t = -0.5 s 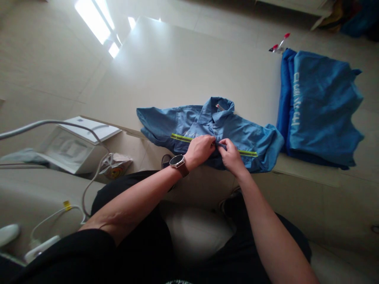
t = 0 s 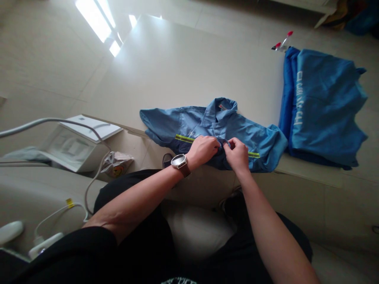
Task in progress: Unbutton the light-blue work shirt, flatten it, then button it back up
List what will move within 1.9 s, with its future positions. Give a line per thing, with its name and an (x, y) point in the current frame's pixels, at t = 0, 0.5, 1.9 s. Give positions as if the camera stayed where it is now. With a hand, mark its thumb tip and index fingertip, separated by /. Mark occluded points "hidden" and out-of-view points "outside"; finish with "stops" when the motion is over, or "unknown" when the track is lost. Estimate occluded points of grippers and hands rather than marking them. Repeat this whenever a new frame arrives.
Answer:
light-blue work shirt: (217, 139) (213, 144) (215, 105)
left hand: (215, 147)/(216, 151) (202, 144)/(200, 128) (178, 166)/(181, 153)
right hand: (224, 143)/(226, 147) (230, 147)/(231, 144) (256, 190)/(252, 184)

